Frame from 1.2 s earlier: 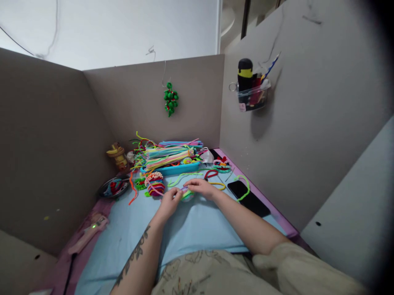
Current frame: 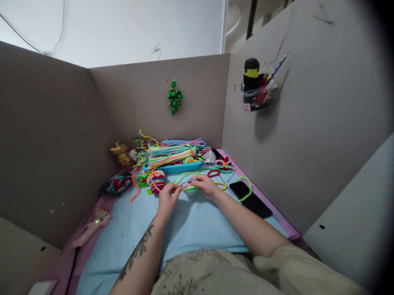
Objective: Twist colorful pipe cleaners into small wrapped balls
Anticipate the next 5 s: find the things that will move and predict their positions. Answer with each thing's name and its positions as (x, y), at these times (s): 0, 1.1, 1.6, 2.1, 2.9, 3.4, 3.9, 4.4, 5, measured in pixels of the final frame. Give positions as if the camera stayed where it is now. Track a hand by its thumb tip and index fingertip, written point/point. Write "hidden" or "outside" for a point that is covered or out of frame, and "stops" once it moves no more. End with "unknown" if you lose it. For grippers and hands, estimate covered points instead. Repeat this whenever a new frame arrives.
left hand: (180, 188)/(180, 191) (183, 190)/(184, 189) (160, 187)/(166, 184) (158, 179)/(163, 178) (158, 181)/(161, 178) (164, 181)/(164, 178) (172, 183)/(169, 182) (175, 185)/(172, 184) (173, 186)/(171, 179)
right hand: (191, 183)/(191, 183) (188, 188)/(189, 189) (194, 178)/(193, 179) (194, 178)/(197, 180) (197, 177)/(195, 176) (193, 182)/(193, 182) (191, 183)/(191, 184) (188, 188)/(188, 188) (188, 184)/(189, 185)

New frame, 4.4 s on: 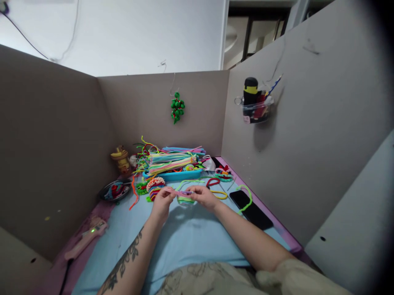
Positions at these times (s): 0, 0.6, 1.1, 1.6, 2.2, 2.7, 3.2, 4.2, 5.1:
left hand: (177, 193)/(173, 192) (175, 194)/(172, 187) (168, 197)/(175, 194) (172, 191)/(171, 190) (177, 196)/(178, 194) (176, 196)/(175, 188) (172, 195)/(175, 193) (176, 192)/(173, 192) (173, 195)/(175, 195)
right hand: (190, 196)/(190, 196) (190, 192)/(191, 193) (191, 190)/(193, 193) (191, 190)/(194, 192) (188, 197)/(188, 197) (186, 198)/(182, 195) stops

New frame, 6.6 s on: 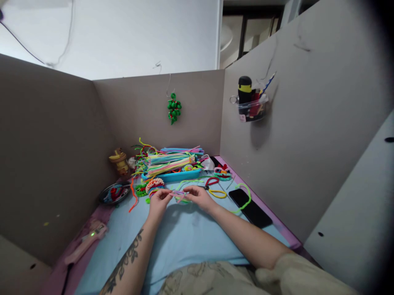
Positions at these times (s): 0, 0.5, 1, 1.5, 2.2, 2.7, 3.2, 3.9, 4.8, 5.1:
left hand: (174, 194)/(171, 193) (174, 194)/(171, 193) (173, 195)/(173, 191) (175, 197)/(176, 197) (175, 195)/(175, 194) (175, 195)/(174, 194) (178, 196)/(175, 195) (177, 197)/(180, 198) (177, 197)/(175, 191) (180, 199)/(176, 192)

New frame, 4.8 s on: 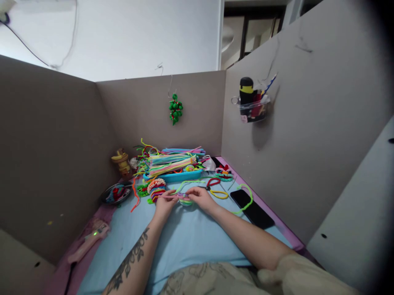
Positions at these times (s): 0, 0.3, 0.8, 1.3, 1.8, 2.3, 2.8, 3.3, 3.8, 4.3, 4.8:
pastel green and purple pipe cleaner ball with pink tail: (186, 199) (187, 200) (188, 199) (187, 200) (188, 191) (193, 188) (187, 191) (183, 192) stops
left hand: (179, 197)/(176, 191) (181, 199)/(178, 192) (184, 199)/(181, 195) (183, 200)/(179, 196) (186, 200)/(182, 196) (183, 199)/(184, 199) (180, 195)/(177, 190) (181, 195)/(180, 191) (181, 197)/(180, 193) (182, 200)/(180, 201) (182, 198)/(179, 191)

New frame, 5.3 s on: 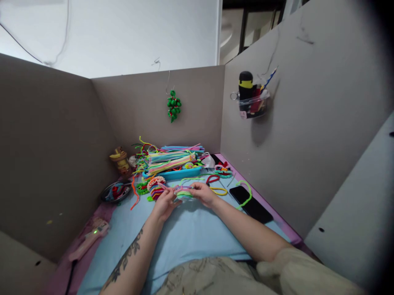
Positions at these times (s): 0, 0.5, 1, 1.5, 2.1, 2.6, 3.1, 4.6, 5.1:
pastel green and purple pipe cleaner ball with pink tail: (183, 194) (186, 195) (187, 193) (187, 190) (191, 186) (188, 188) (185, 191) (185, 192) (181, 197)

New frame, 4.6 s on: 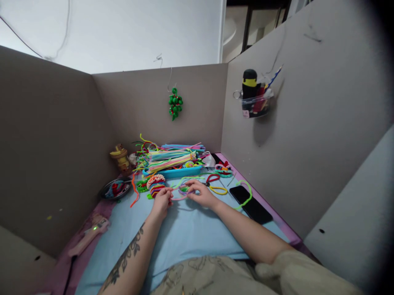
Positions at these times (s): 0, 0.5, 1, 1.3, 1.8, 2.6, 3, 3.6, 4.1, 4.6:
pastel green and purple pipe cleaner ball with pink tail: (185, 190) (181, 196) (181, 196) (181, 197) (181, 196) (180, 194) (181, 194) (181, 191) (180, 199) (182, 199)
left hand: (173, 191)/(173, 190) (174, 191)/(175, 191) (173, 191)/(173, 194) (175, 191)/(174, 195) (174, 191)/(174, 195) (176, 192)/(175, 191) (175, 190)/(174, 189) (172, 185)/(172, 182) (175, 191)/(175, 190) (179, 197)/(182, 196)

